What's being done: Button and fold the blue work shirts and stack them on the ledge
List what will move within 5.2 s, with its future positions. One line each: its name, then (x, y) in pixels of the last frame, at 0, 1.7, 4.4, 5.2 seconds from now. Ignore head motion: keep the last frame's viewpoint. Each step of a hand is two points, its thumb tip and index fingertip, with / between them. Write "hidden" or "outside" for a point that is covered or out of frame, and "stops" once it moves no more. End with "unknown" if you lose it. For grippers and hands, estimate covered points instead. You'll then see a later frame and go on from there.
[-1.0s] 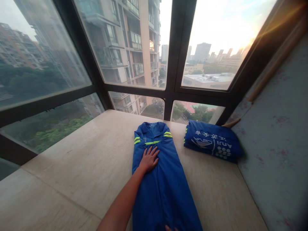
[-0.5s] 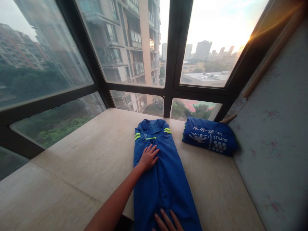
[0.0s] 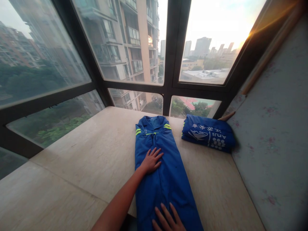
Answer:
blue work shirt with reflective stripes: (163, 172) (156, 150) (155, 167) (156, 163)
left hand: (161, 163)/(164, 154) (134, 151)/(140, 154) (136, 191)/(137, 175) (147, 188)/(151, 175)
right hand: (155, 230)/(152, 221) (178, 133)/(177, 136) (177, 175)/(173, 165) (170, 182)/(165, 171)

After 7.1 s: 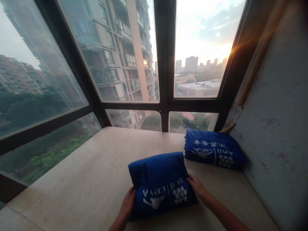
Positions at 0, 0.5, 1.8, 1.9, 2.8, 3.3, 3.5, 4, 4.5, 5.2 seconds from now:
blue work shirt with reflective stripes: (161, 186) (163, 193) (186, 191) (194, 177) (216, 142) stops
left hand: (135, 187)/(138, 188) (137, 191)/(136, 195) unknown
right hand: (186, 175)/(182, 176) (188, 183)/(186, 188) (232, 194)/(228, 190) (240, 179)/(237, 176) (234, 171)/(232, 165) (194, 222)/outside outside stops

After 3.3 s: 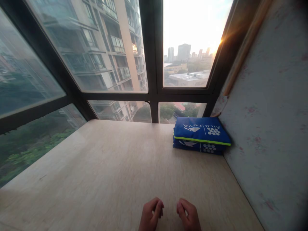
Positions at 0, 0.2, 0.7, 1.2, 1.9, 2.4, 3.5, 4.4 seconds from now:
left hand: (161, 202)/(163, 212) (166, 212)/(165, 222) (165, 213)/(165, 222) stops
right hand: (178, 203)/(179, 216) (171, 217)/(173, 226) (170, 216)/(173, 225) stops

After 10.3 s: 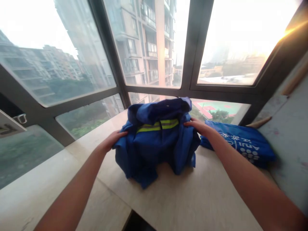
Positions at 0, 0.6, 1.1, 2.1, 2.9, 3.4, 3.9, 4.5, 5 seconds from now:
blue work shirt with reflective stripes: (158, 138) (158, 148) (159, 146) (158, 146) (165, 157) (167, 163) (167, 163) (169, 161) (170, 159)
right hand: (185, 124)/(184, 120) (176, 161)/(176, 151) (197, 139)/(191, 135) (169, 144)/(166, 144) (165, 164)/(165, 153) (197, 180)/(192, 174) (171, 175)/(168, 174) (173, 172)/(170, 170) (173, 175)/(170, 174)

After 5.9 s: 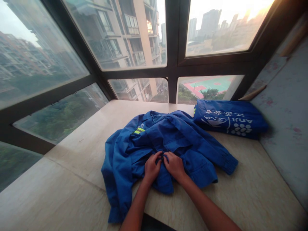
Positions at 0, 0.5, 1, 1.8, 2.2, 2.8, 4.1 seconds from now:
blue work shirt with reflective stripes: (162, 148) (160, 151) (159, 151) (161, 151) (161, 151) (163, 151) (161, 154)
left hand: (159, 161)/(162, 152) (146, 170)/(154, 168) (152, 160)/(153, 155) (155, 154)/(155, 151) (155, 154)/(159, 152) (157, 158)/(161, 156) (154, 149)/(156, 145)
right hand: (165, 157)/(163, 156) (176, 151)/(173, 150) (158, 157)/(153, 153) (161, 152)/(159, 150) (161, 153)/(159, 150) (163, 146)/(162, 145) (160, 148)/(157, 147)

